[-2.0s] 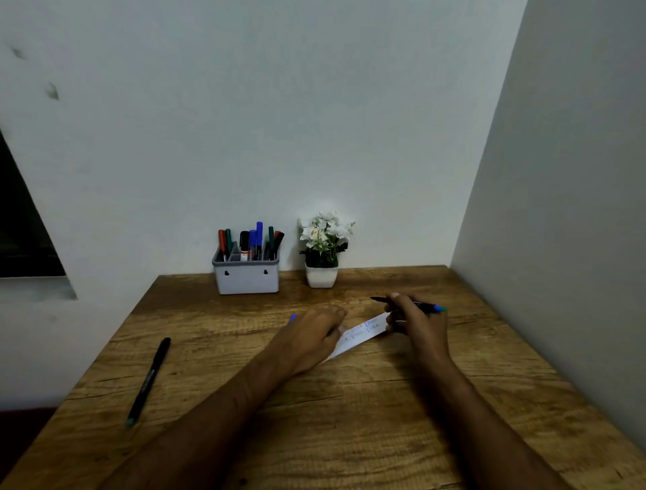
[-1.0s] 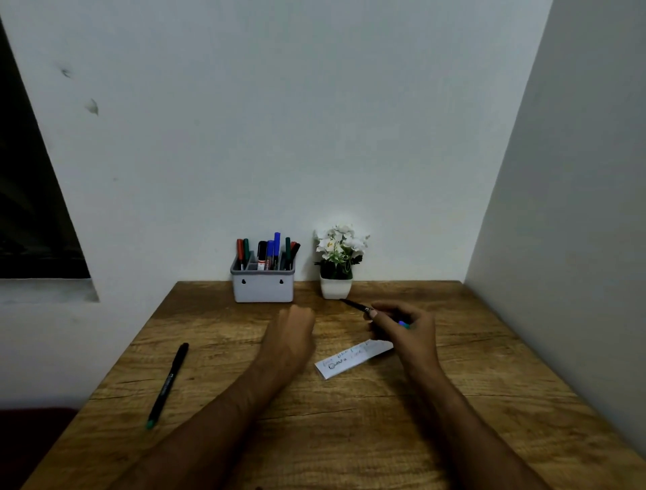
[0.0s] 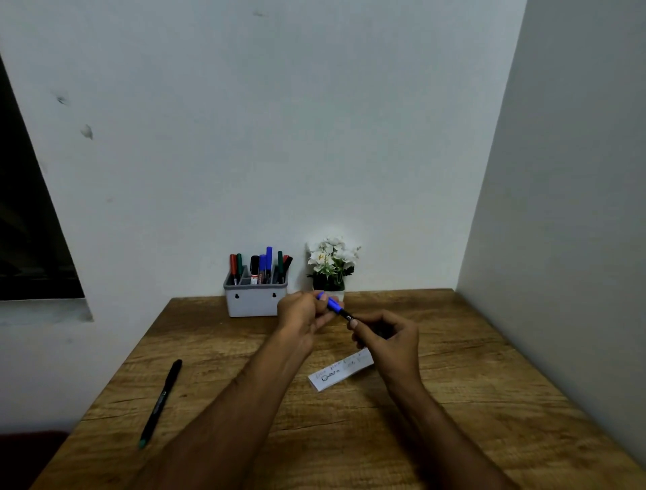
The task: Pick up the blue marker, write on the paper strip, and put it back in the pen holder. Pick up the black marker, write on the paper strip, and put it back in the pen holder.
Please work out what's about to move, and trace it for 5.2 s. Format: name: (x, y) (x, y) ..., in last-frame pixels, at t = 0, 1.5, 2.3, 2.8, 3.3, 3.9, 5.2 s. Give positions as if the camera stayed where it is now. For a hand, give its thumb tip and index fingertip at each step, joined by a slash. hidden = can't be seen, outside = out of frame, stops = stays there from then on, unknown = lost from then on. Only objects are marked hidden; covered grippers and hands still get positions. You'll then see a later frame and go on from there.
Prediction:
blue marker (dark barrel, blue end): (356, 322) (220, 261) (238, 273) (234, 277) stops
blue marker cap: (331, 303) (215, 231) (238, 257) (234, 262) stops
black marker with green end: (160, 403) hidden hidden hidden (159, 401) (223, 378) (367, 340)
black marker cap: (175, 371) hidden hidden hidden hidden (231, 343) (290, 333)
left hand: (326, 307)/(328, 297) (221, 237)/(213, 225) (237, 258)/(230, 250) (217, 284)/(214, 274) (179, 361)/(169, 341) (244, 322)/(235, 328) (303, 318)/(294, 316)
right hand: (353, 324)/(354, 323) (267, 326)/(266, 305) (260, 326)/(260, 310) (261, 331)/(260, 315) (250, 352)/(250, 334) (266, 333)/(264, 327) (358, 318)/(356, 331)

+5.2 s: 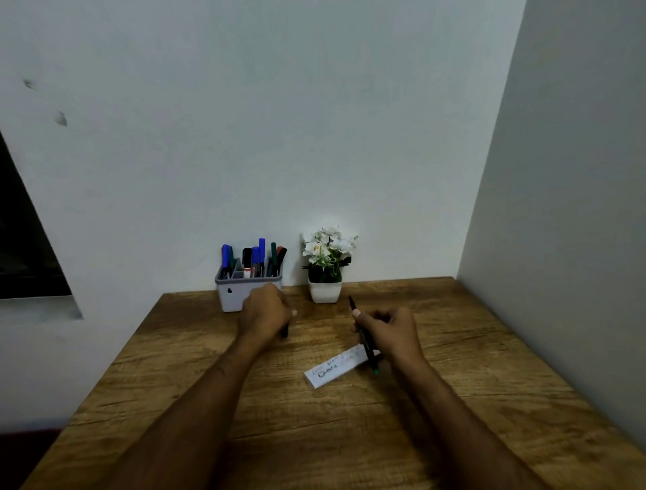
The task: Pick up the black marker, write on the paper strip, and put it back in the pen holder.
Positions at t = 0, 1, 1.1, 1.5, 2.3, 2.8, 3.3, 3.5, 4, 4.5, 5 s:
black marker with green end: (364, 335) (439, 322) (432, 321) (419, 321) (416, 324) (417, 323) (421, 323) (420, 322) (424, 321) (432, 319) (422, 313)
left hand: (298, 312)/(288, 310) (371, 347)/(379, 327) (370, 347)/(378, 327) (369, 354)/(378, 325) (370, 354)/(380, 326) (370, 354)/(379, 327) (367, 354)/(373, 327) (368, 355)/(373, 328) (367, 355)/(373, 328) (367, 354)/(373, 328) (348, 335)/(350, 332)
right hand: (355, 312)/(353, 325) (413, 320)/(415, 318) (408, 325)/(408, 320) (400, 330)/(399, 335) (397, 330)/(392, 331) (398, 330)/(394, 333) (401, 327)/(397, 332) (403, 326)/(399, 332) (403, 324)/(403, 330) (411, 322)/(410, 326) (414, 306)/(404, 304)

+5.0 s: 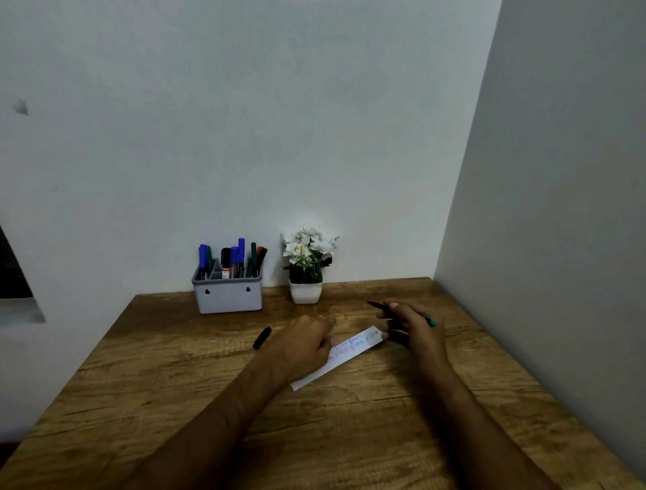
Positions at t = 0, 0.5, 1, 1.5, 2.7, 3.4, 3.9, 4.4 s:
black marker with green end: (402, 313) (369, 310) (346, 309) (339, 319) (325, 319) (221, 271) (201, 245) (208, 265)
black marker cap: (262, 337) (266, 331) (275, 317) (284, 301) (296, 304) (212, 244) (196, 220) (205, 248)
left hand: (329, 336)/(331, 333) (267, 332)/(263, 336) (266, 334)/(267, 328) (282, 303)/(282, 296) (299, 309)/(294, 298) (223, 254)/(215, 246) (206, 229)/(200, 225) (217, 256)/(207, 255)
right hand: (394, 306)/(385, 304) (365, 305)/(359, 307) (347, 315)/(346, 301) (338, 321)/(338, 320) (326, 320)/(322, 323) (257, 309)/(260, 289) (245, 301)/(247, 281) (248, 308)/(249, 292)

